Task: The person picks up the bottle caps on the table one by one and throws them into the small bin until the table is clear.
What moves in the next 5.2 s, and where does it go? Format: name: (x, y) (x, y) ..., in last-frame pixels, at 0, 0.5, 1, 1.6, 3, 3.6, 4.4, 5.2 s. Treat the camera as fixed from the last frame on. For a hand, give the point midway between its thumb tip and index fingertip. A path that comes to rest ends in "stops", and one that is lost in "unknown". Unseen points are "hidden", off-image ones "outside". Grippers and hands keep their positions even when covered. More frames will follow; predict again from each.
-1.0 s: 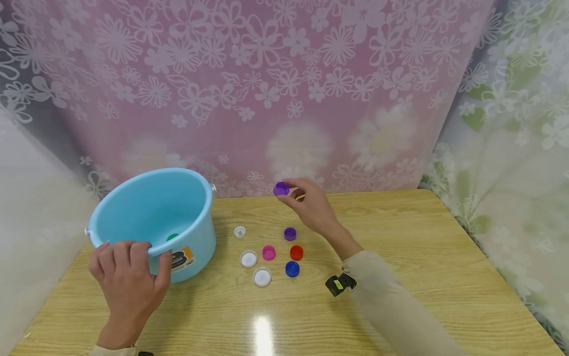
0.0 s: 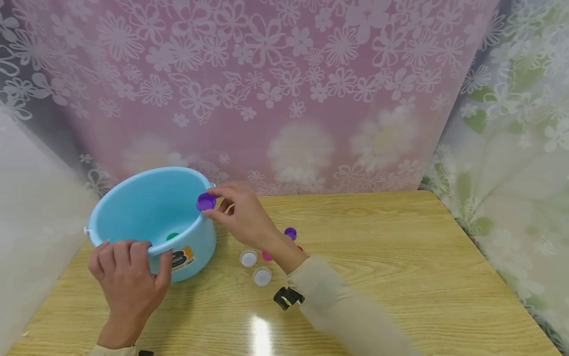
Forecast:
purple bottle cap: (206, 202) (192, 212) (188, 212) (189, 212) hidden hidden hidden hidden
right hand: (212, 204) (198, 213) (194, 213) (196, 214) (288, 216) (295, 229) (293, 233) (294, 235)

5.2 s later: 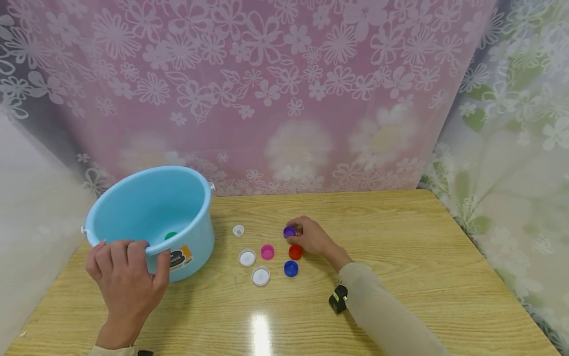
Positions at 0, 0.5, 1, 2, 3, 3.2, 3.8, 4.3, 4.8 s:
purple bottle cap: (289, 232) (292, 228) (286, 216) (233, 200) (186, 214) (185, 214) (183, 214) hidden hidden
right hand: (292, 233) (295, 228) (290, 216) (238, 200) (192, 215) (190, 215) (190, 215) (193, 214) (237, 203)

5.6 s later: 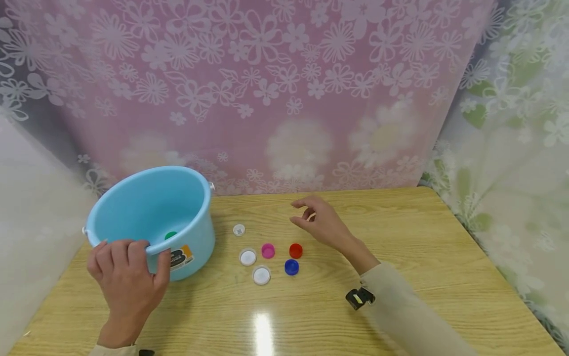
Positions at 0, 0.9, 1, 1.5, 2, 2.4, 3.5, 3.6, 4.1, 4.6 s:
red bottle cap: (296, 251) (296, 251) (296, 251) (296, 251) (295, 250) (296, 250) (295, 235) (294, 232) (287, 211) (261, 200)
right hand: (297, 213) (304, 248) (303, 249) (301, 250) (299, 251) (300, 251) (300, 236) (300, 233) (293, 213) (267, 201)

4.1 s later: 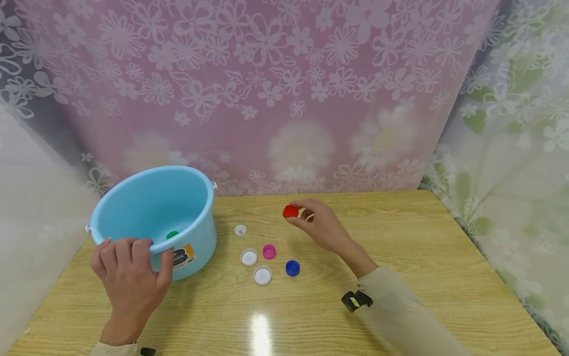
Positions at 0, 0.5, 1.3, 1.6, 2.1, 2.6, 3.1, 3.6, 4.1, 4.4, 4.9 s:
red bottle cap: (291, 212) (266, 200) (208, 202) (194, 203) (195, 203) (193, 209) hidden hidden hidden hidden hidden
right hand: (295, 214) (270, 202) (212, 202) (198, 204) (200, 204) (200, 203) (207, 202) (259, 202) (288, 232) (298, 253) (299, 267)

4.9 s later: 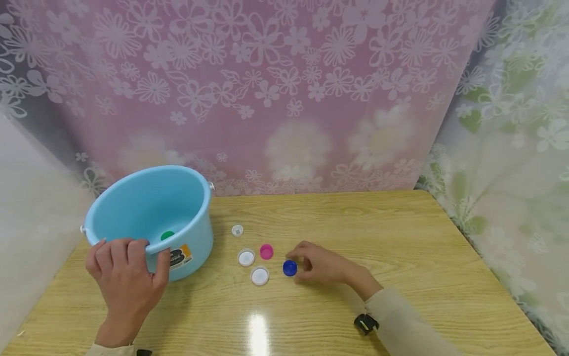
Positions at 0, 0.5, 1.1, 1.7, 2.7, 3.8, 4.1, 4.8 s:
blue bottle cap: (290, 268) (290, 268) (290, 268) (291, 265) (281, 212) (189, 201) (184, 203) (188, 206)
right hand: (296, 267) (297, 268) (296, 268) (296, 265) (287, 214) (197, 203) (191, 204) (196, 207)

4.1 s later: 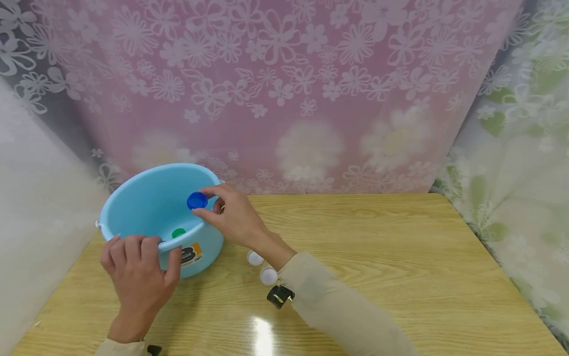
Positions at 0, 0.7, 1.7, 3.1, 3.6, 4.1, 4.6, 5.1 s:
right hand: (204, 203) (208, 206) (231, 202) (286, 249) (285, 255) stops

